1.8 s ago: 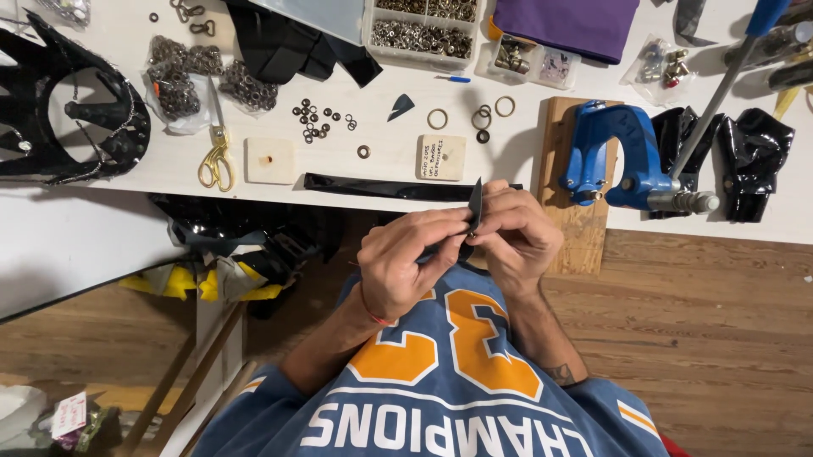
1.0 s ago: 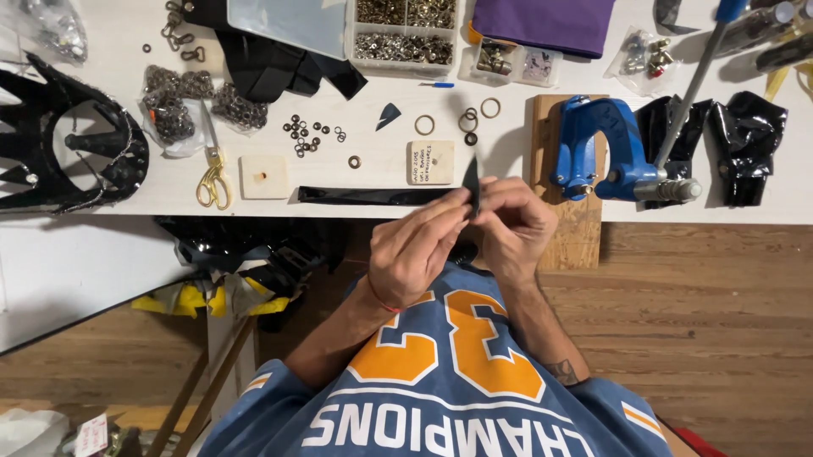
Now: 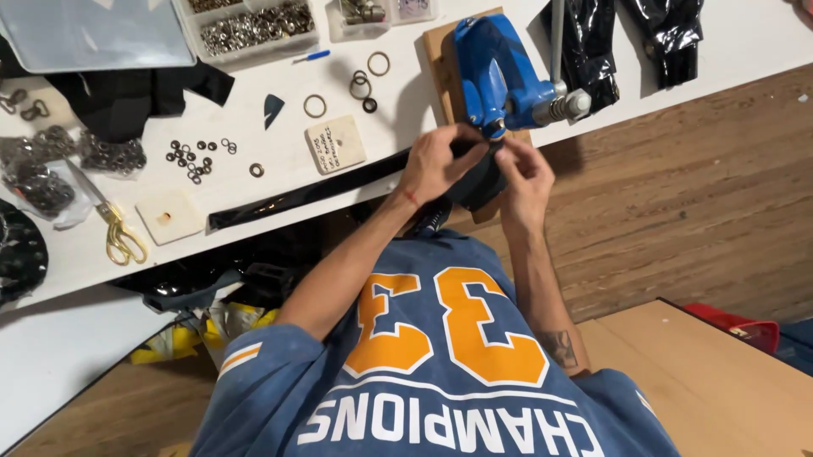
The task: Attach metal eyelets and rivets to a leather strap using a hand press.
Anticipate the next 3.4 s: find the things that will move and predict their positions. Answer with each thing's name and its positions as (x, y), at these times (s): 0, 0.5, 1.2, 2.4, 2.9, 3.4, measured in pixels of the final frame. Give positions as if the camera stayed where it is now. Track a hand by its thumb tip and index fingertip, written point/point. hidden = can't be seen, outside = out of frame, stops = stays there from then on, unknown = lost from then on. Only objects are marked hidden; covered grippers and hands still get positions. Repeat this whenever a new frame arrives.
black leather piece: (478, 175) (494, 159) (496, 163) (500, 157) (494, 160) (479, 155)
left hand: (485, 147)/(478, 142) (496, 119)/(492, 106) (502, 133)/(502, 102) (496, 120)/(492, 118) (493, 124)/(501, 105) (489, 170)/(489, 155)
right hand: (500, 155)/(506, 141) (516, 126)/(521, 117) (522, 129)/(524, 120) (522, 121)/(523, 122) (521, 122)/(521, 118) (504, 164)/(508, 149)

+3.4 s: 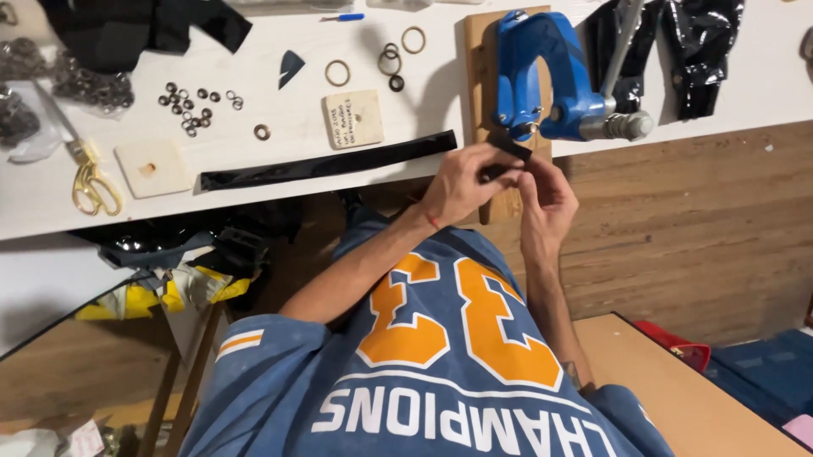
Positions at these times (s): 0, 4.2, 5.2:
black leather piece: (503, 159) (531, 158) (496, 195)
hand press lever with blue grip: (631, 20) outside outside
left hand: (514, 177)/(515, 161) (541, 130)/(541, 116) (518, 238)/(518, 187)
right hand: (526, 172)/(532, 157) outside (533, 182)/(526, 174)

